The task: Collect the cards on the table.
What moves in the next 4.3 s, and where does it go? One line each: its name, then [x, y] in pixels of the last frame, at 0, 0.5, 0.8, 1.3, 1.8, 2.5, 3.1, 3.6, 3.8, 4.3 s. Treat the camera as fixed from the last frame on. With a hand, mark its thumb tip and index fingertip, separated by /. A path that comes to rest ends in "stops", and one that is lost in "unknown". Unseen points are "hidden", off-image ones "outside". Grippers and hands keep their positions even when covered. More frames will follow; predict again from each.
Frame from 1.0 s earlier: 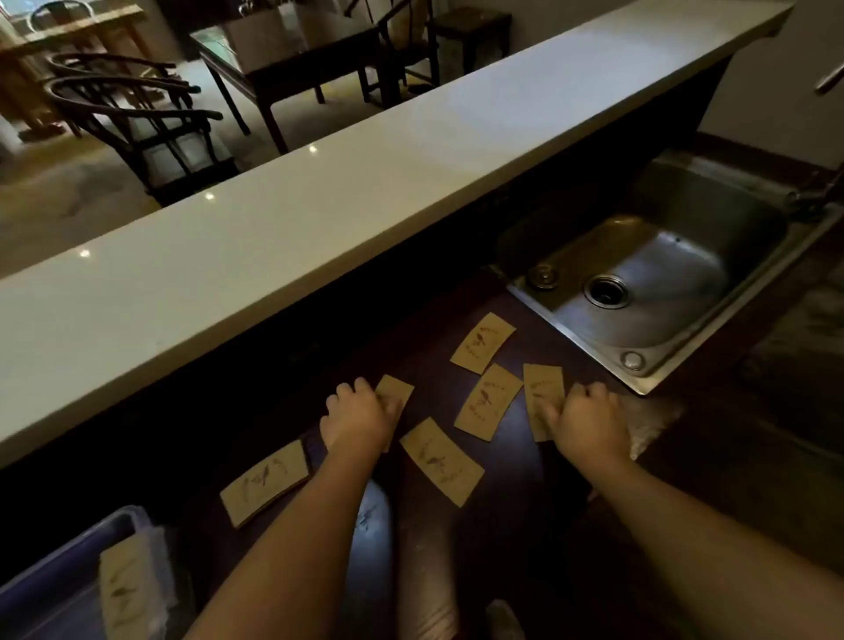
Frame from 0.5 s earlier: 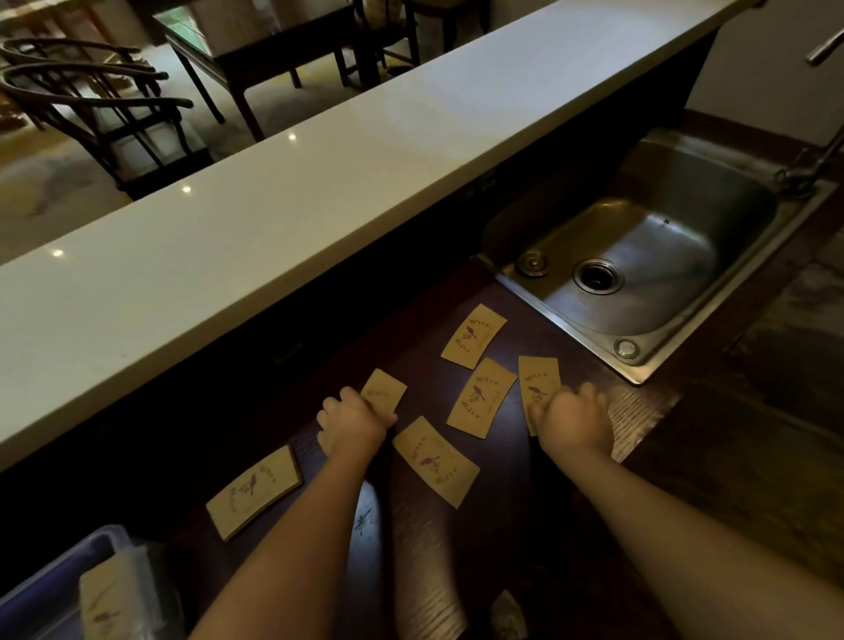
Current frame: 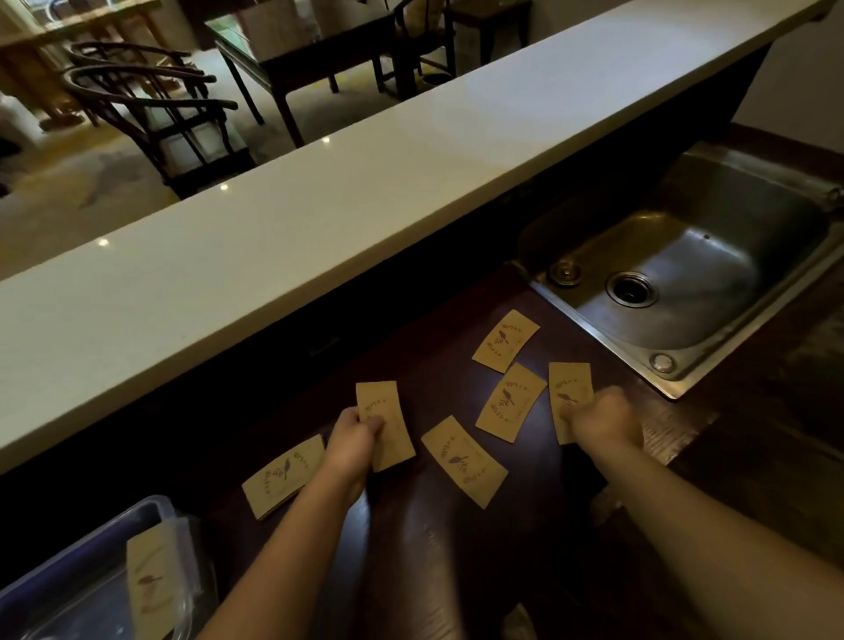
brown printed card: [384, 425] [395, 472] [390, 482] [369, 506] [368, 507] [371, 503] [359, 506] [379, 478] [390, 472] [371, 474]
brown printed card: [571, 400] [431, 451] hidden hidden hidden hidden hidden hidden hidden hidden
brown printed card: [464, 461] [464, 461] [464, 461] [452, 459] [377, 494] hidden hidden hidden hidden hidden
brown printed card: [510, 401] [510, 401] [510, 401] [510, 401] [510, 401] [510, 398] [505, 396] [425, 444] hidden hidden
left hand: [377, 417]/[383, 412] [387, 443]/[416, 439] [395, 480]/[401, 468] [363, 493]/[363, 482] [339, 467]/[381, 466] [354, 485]/[366, 477] [343, 488]/[357, 481] [352, 448]/[380, 445] [386, 454]/[393, 449] [366, 457]/[369, 443]
right hand: [563, 405]/[590, 408] [434, 453]/[439, 444] [392, 487]/[414, 490] [458, 477]/[484, 457] [402, 484]/[400, 490] [503, 395]/[529, 408] [513, 411]/[524, 413] [444, 445]/[434, 452] [402, 468]/[400, 477] [487, 335]/[515, 356]

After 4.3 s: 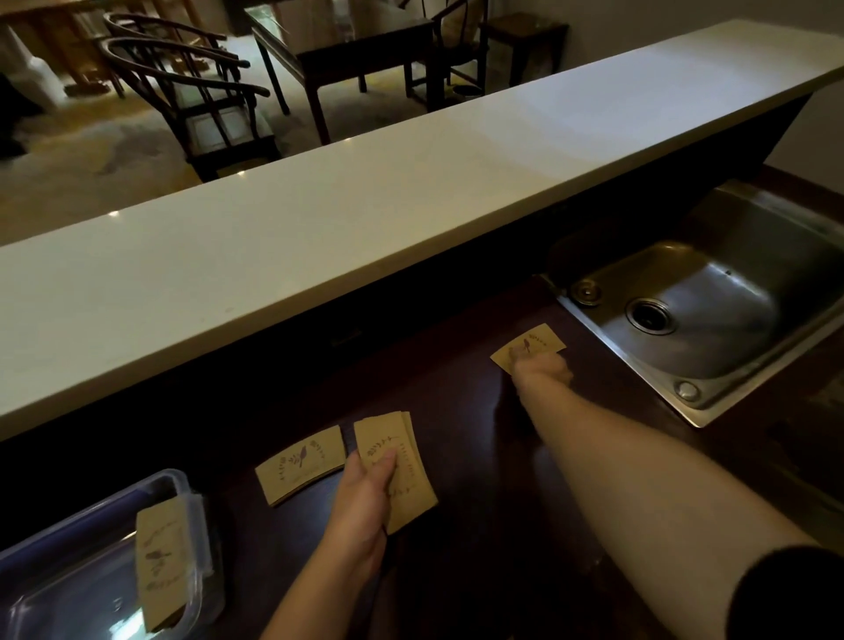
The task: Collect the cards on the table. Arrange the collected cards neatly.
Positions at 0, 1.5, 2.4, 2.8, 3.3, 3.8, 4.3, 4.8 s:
brown printed card: [396, 470] [358, 493] [315, 505] [297, 458] [301, 461] [307, 469] [330, 493] [342, 500]
left hand: [393, 452]/[395, 439] [358, 510]/[357, 474] [286, 526]/[246, 502] [267, 473]/[264, 470] [289, 465]/[280, 467] [295, 470]/[274, 463] [317, 527]/[288, 487] [331, 533]/[298, 494]
right hand: [515, 344]/[539, 368] [367, 501]/[328, 457] [343, 500]/[342, 449] [318, 448]/[325, 447] [312, 466]/[329, 433] [319, 471]/[330, 437] [360, 499]/[344, 456] [371, 506]/[352, 453]

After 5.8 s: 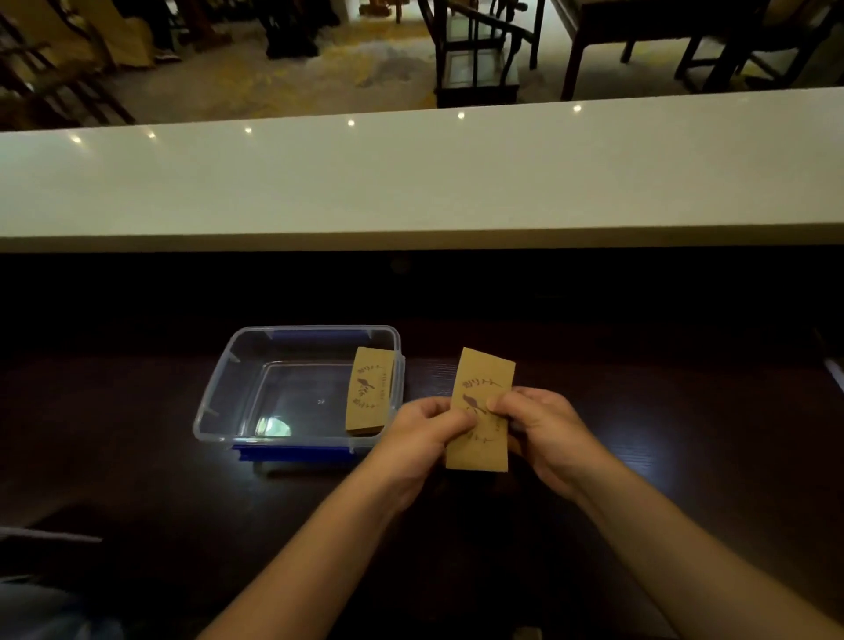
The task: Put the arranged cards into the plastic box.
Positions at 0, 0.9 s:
brown printed card: [480, 409] [316, 394]
left hand: [474, 415]/[477, 409] [312, 393]/[311, 388]
right hand: [487, 403]/[474, 396] [393, 373]/[397, 354]

